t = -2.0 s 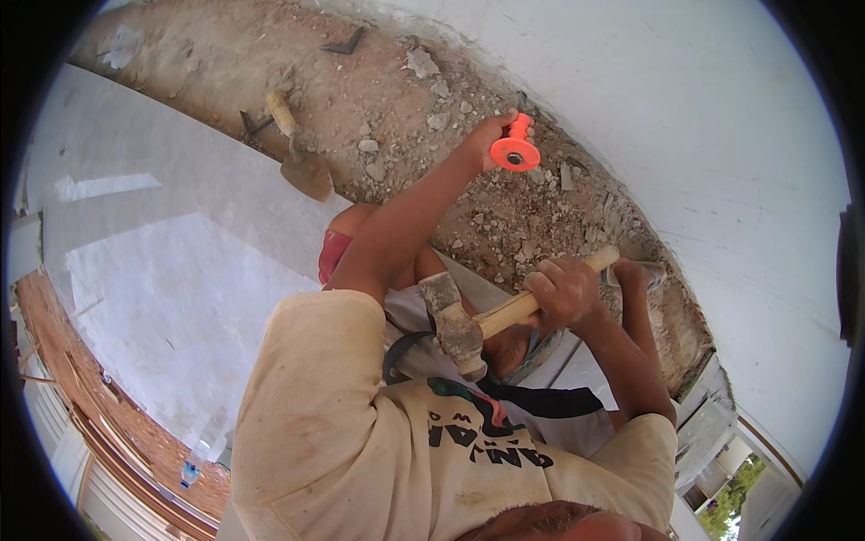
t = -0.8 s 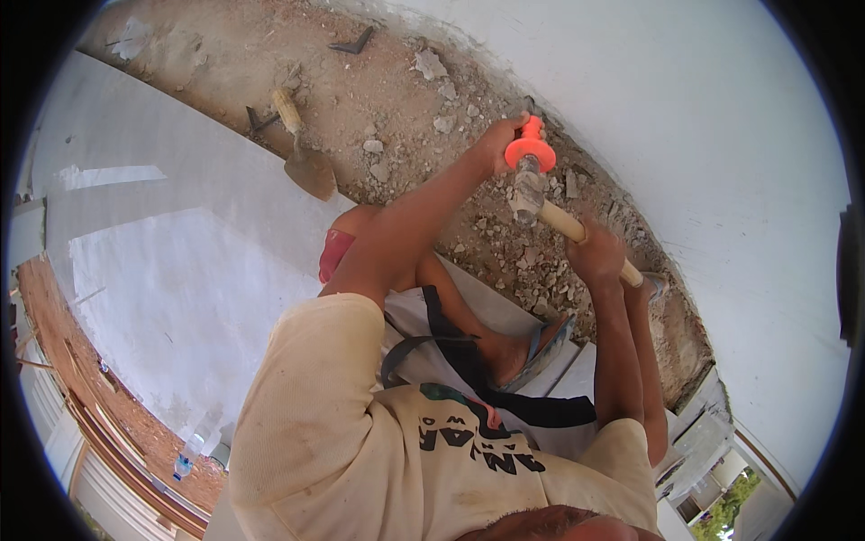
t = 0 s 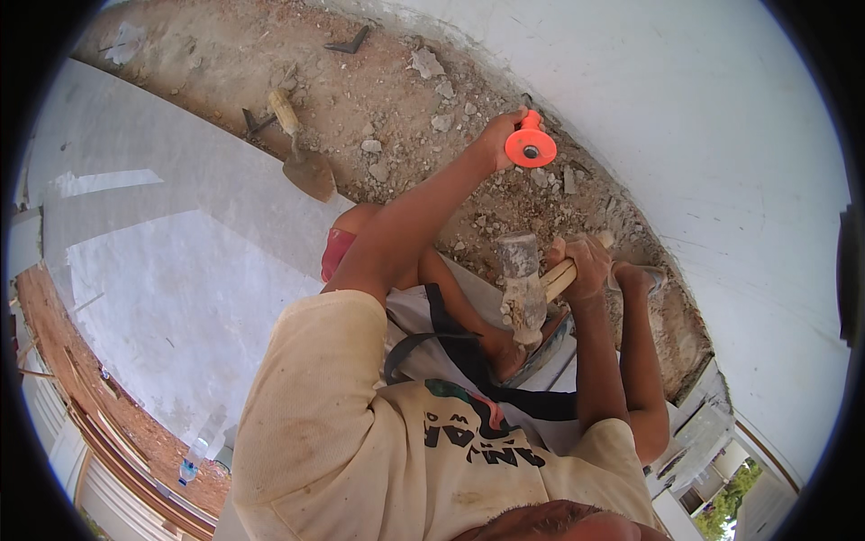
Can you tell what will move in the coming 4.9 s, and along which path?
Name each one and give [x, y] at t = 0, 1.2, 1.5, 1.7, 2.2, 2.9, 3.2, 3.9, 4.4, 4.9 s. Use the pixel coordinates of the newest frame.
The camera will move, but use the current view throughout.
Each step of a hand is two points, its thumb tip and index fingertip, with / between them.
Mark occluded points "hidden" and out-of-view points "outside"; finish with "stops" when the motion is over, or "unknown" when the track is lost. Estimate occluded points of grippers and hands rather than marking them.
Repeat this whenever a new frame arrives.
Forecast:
chisel with orange hand guard: [531, 138] [534, 137] [533, 140] [534, 139] [558, 155] [538, 148] [531, 135] [524, 128] [535, 121] [543, 124]
wooden-handled hammer: [551, 283] [562, 218] [556, 241] [565, 226] [549, 249] [554, 247] [563, 241] [562, 204] [562, 194] [570, 191]
left hand: [523, 109]/[539, 119] [522, 110]/[538, 121] [525, 108]/[541, 119] [521, 109]/[536, 120] [543, 117]/[551, 128] [526, 114]/[539, 124] [519, 104]/[533, 113] [519, 100]/[532, 106] [526, 101]/[537, 101] [525, 100]/[541, 104]
right hand: [559, 238]/[568, 243] [559, 233]/[569, 232] [565, 230]/[573, 231] [565, 238]/[573, 234] [535, 261]/[542, 262] [537, 260]/[541, 266] [546, 249]/[551, 245] [553, 219]/[568, 208] [554, 197]/[565, 196] [560, 201]/[569, 196]

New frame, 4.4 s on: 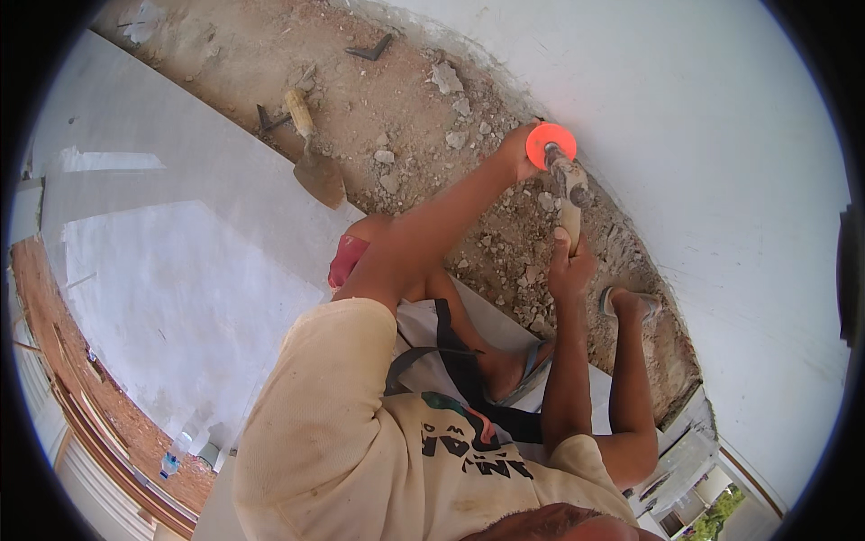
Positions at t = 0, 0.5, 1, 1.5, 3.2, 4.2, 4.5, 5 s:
wooden-handled hammer: [570, 219] [578, 217] [576, 220] [602, 258] [578, 208] [581, 208] [632, 255] [615, 229]
right hand: [562, 221]/[572, 221] [567, 226]/[576, 221] [570, 232]/[572, 232] [573, 247]/[578, 244] [575, 213]/[574, 216] [574, 213]/[580, 210] [603, 253]/[601, 235] [598, 243]/[582, 234]

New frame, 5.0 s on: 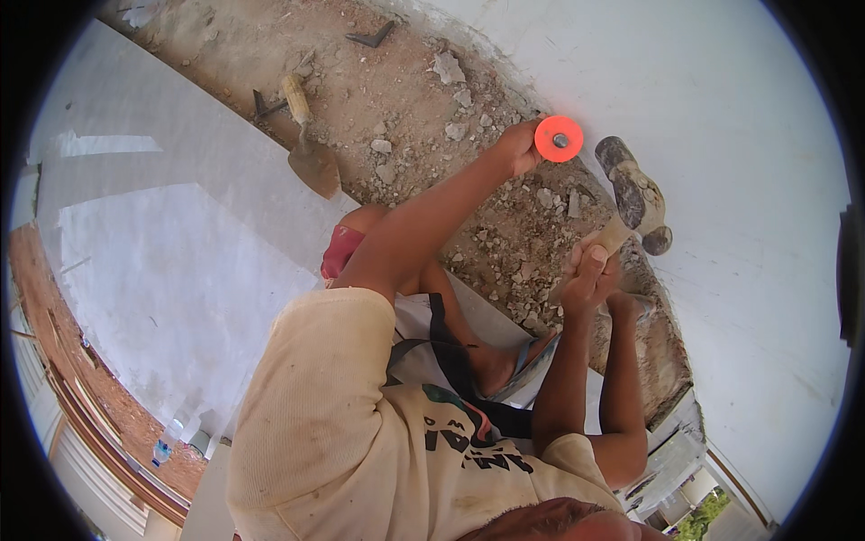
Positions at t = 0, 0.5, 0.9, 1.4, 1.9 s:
chisel with orange hand guard: [557, 138] [559, 135] [522, 165] [543, 135] [548, 131]
wooden-handled hammer: [615, 233] [579, 221] [575, 246] [556, 248] [568, 195]
left hand: [541, 117]/[554, 120] [549, 116]/[561, 120] [530, 149]/[534, 150] [537, 115]/[549, 117] [546, 115]/[558, 118]
right hand: [597, 246]/[581, 236] [570, 236]/[561, 245] [567, 254]/[559, 269] [542, 262]/[537, 276] [553, 210]/[556, 212]

